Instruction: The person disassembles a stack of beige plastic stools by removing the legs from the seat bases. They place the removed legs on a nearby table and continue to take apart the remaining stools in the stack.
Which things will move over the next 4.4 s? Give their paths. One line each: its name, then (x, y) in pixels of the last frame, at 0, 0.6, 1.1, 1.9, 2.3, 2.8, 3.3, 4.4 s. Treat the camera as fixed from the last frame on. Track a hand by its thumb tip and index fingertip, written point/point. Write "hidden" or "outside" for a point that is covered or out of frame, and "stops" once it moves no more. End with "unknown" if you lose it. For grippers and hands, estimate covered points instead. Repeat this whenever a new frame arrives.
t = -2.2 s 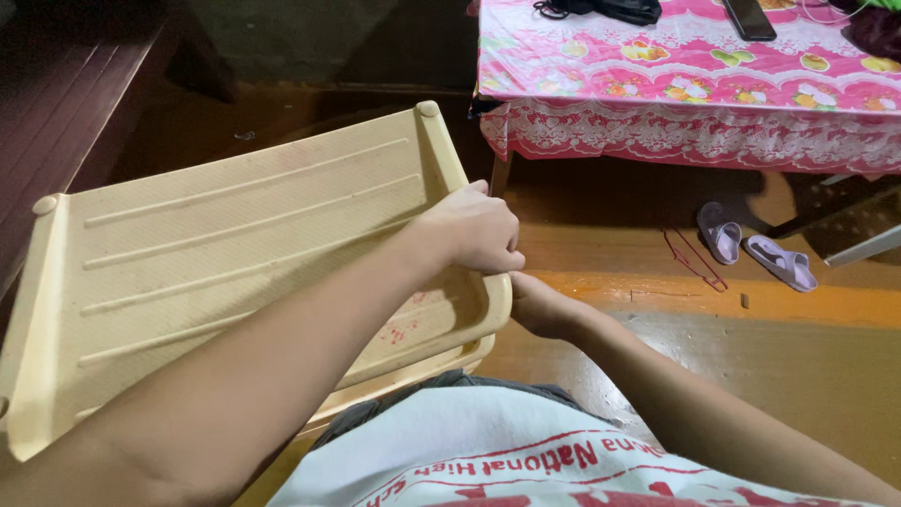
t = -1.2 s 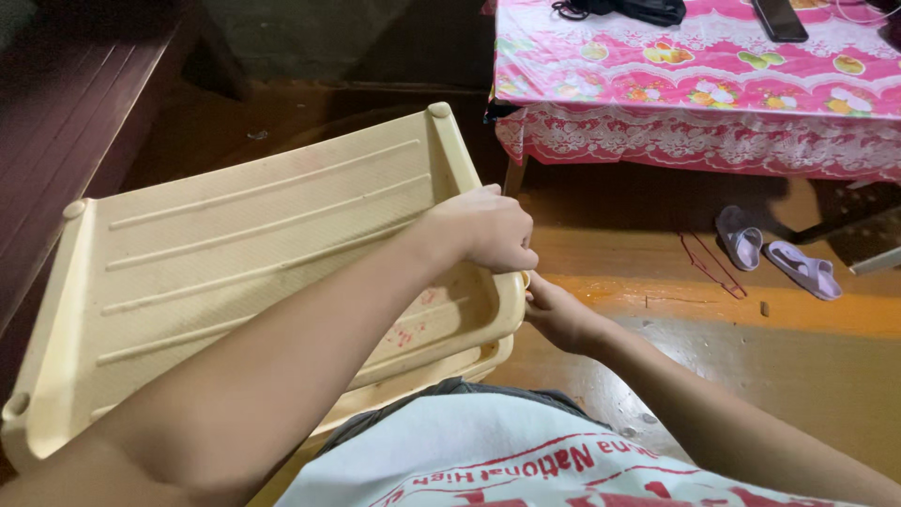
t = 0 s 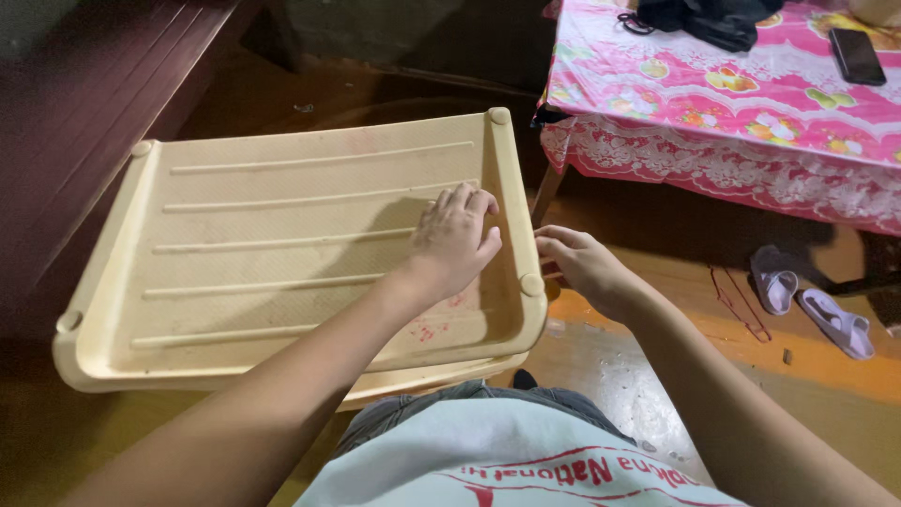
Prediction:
beige plastic ribbed tray with red marks: (313, 246) (315, 239) (331, 242) (378, 211) (337, 229) (326, 227) (323, 230) (321, 239)
left hand: (496, 228)/(489, 212) (512, 221)/(477, 175) (506, 234)/(477, 188) (540, 243)/(515, 191) (556, 189)/(535, 159) (555, 188)/(527, 163) (555, 188)/(528, 162) (555, 181)/(532, 171)
right hand: (538, 240)/(523, 247) (564, 258)/(551, 266) (577, 248)/(564, 257) (551, 175)/(542, 155) (524, 205)/(520, 174) (534, 200)/(526, 179) (535, 199)/(527, 178) (529, 204)/(526, 190)

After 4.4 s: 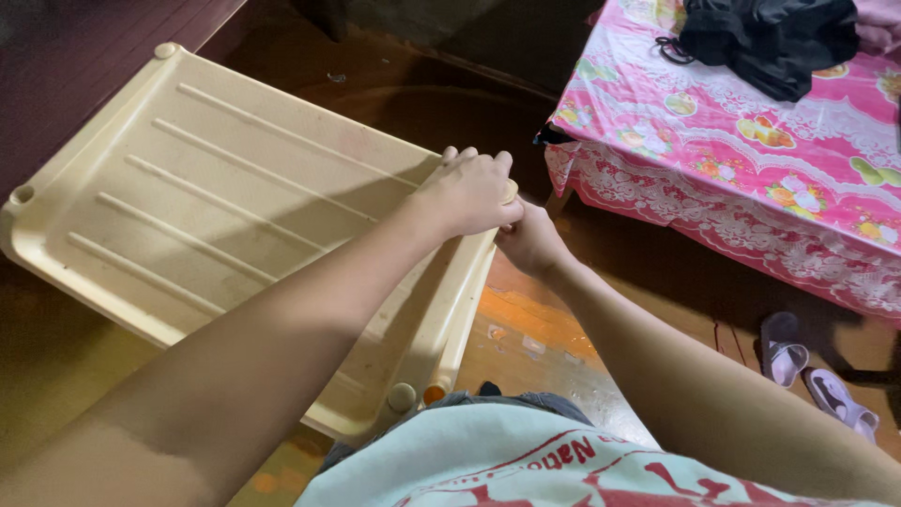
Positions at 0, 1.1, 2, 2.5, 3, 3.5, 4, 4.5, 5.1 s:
beige plastic ribbed tray with red marks: (251, 232) (253, 248) (249, 244) (292, 205) (320, 201) (324, 236) (314, 264) (365, 248) (331, 281)
beige plastic tube leg: hidden hidden hidden hidden (508, 219) (520, 256) (522, 298) (527, 326) (514, 340)
left hand: (513, 212)/(495, 196) (519, 226)/(491, 213) (520, 226)/(494, 214) (489, 253)/(479, 181) (461, 242)/(470, 194) (466, 303)/(478, 238) (453, 311)/(464, 253) (439, 315)/(431, 269) (461, 329)/(443, 286)
right hand: (492, 227)/(493, 212) (470, 235)/(466, 218) (475, 230)/(468, 215) (484, 192)/(480, 188) (511, 190)/(516, 187) (516, 212)/(512, 208) (506, 231)/(507, 242) (515, 247)/(517, 266) (467, 294)/(476, 306)

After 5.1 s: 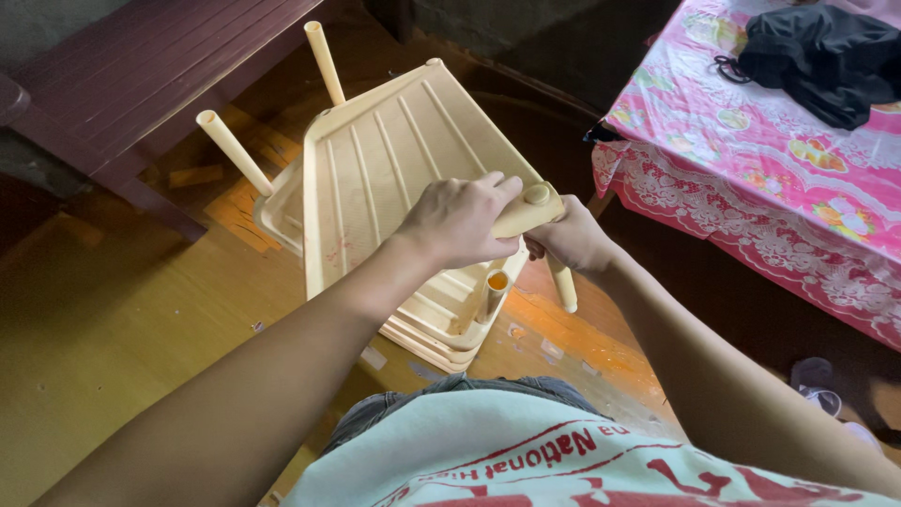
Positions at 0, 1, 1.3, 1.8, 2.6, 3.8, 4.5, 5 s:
beige plastic ribbed tray with red marks: (408, 183) (403, 169) (411, 149) (408, 158) (400, 168) (409, 167) (408, 178) (420, 155)
beige plastic tube leg: (558, 265) (546, 277) (555, 214) (557, 261) (541, 256) (577, 302) (556, 290) (552, 302)
left hand: (514, 241)/(503, 202) (498, 240)/(486, 202) (511, 219)/(496, 181) (504, 238)/(490, 198) (490, 257)/(479, 221) (458, 280)/(455, 239) (475, 273)/(465, 228) (427, 240)/(419, 204)
right hand: (518, 225)/(524, 237) (503, 238)/(510, 245) (527, 199)/(534, 205) (510, 229)/(516, 238) (515, 262)/(517, 237) (537, 275)/(549, 268) (534, 243)/(538, 251) (527, 247)/(531, 256)

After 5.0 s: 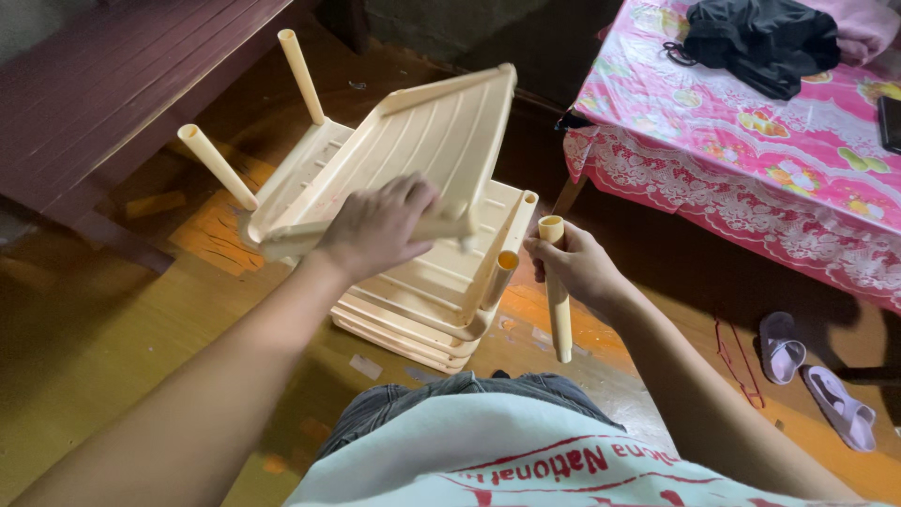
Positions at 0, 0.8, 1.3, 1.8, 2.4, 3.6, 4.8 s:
beige plastic ribbed tray with red marks: (408, 162) (393, 216) (405, 199) stops
beige plastic tube leg: (558, 292) (563, 297) (571, 288) (632, 299) (818, 266) (875, 95) (816, 123)
left hand: (428, 245)/(418, 209) (385, 326)/(393, 317) (439, 314)/(433, 317) (564, 282)/(554, 307) (738, 220)/(730, 241) (795, 74)/(782, 92) (761, 102)/(735, 106)
right hand: (528, 241)/(532, 249) (534, 245)/(538, 255) (631, 213)/(610, 231) (728, 278)/(707, 287) outside/(894, 286) outside (900, 118)/(878, 123)

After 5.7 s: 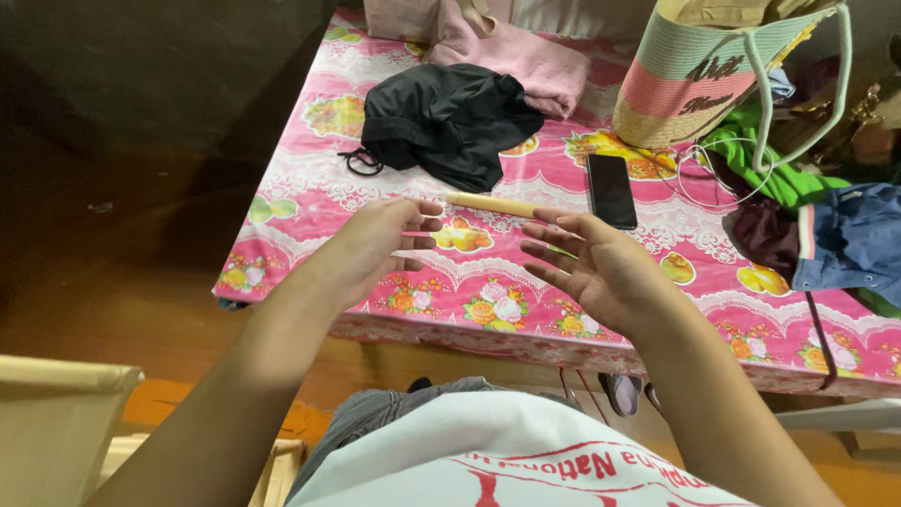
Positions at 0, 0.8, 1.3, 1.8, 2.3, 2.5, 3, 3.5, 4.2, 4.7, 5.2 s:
beige plastic ribbed tray with red marks: (49, 430) (49, 430) (49, 430) (49, 430) (49, 430) (49, 430) (49, 430) (49, 430) (73, 453) (75, 455) (57, 452)
left hand: (418, 216)/(438, 216) (379, 445)/(404, 429) outside outside outside outside outside outside outside outside outside
right hand: (565, 219)/(537, 217) (562, 401)/(523, 392) outside outside outside outside outside outside outside outside outside

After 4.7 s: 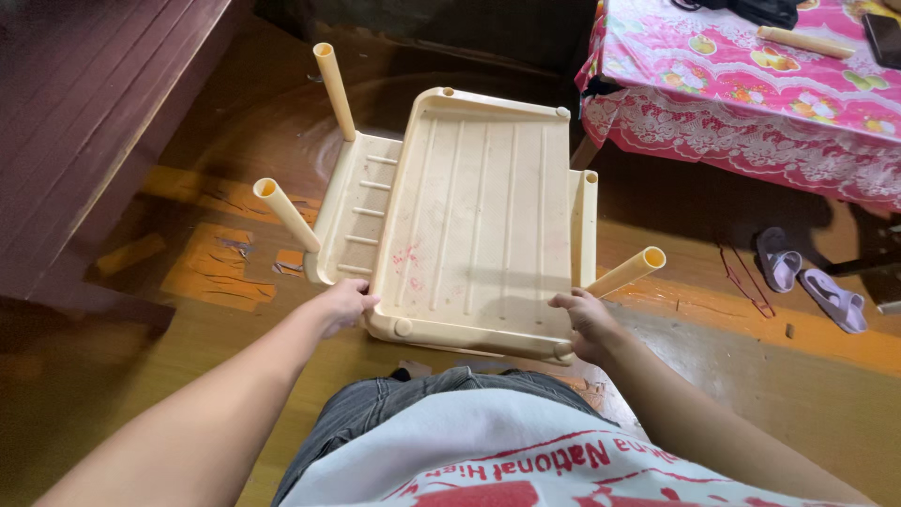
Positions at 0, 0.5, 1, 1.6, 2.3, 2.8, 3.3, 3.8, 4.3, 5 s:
beige plastic ribbed tray with red marks: (481, 218) (475, 213) (487, 113) (536, 95) (806, 130) (838, 89) (779, 21) outside outside outside
left hand: (378, 297)/(378, 294) (367, 286)/(372, 284) (344, 206)/(343, 220) (358, 144)/(368, 158) (669, 146)/(652, 175) (717, 80)/(706, 114) (678, 27)/(668, 57) (648, 39)/(636, 70) (617, 30)/(603, 60) (626, 37)/(605, 44)
right hand: (553, 301)/(554, 293) (554, 277)/(560, 277) (576, 239)/(577, 230) (633, 218)/(626, 209) (884, 258)/(858, 249) outside/(891, 192) (851, 106)/(835, 102) (802, 58)/(788, 51) (771, 67)/(758, 63) (762, 60)/(751, 62)

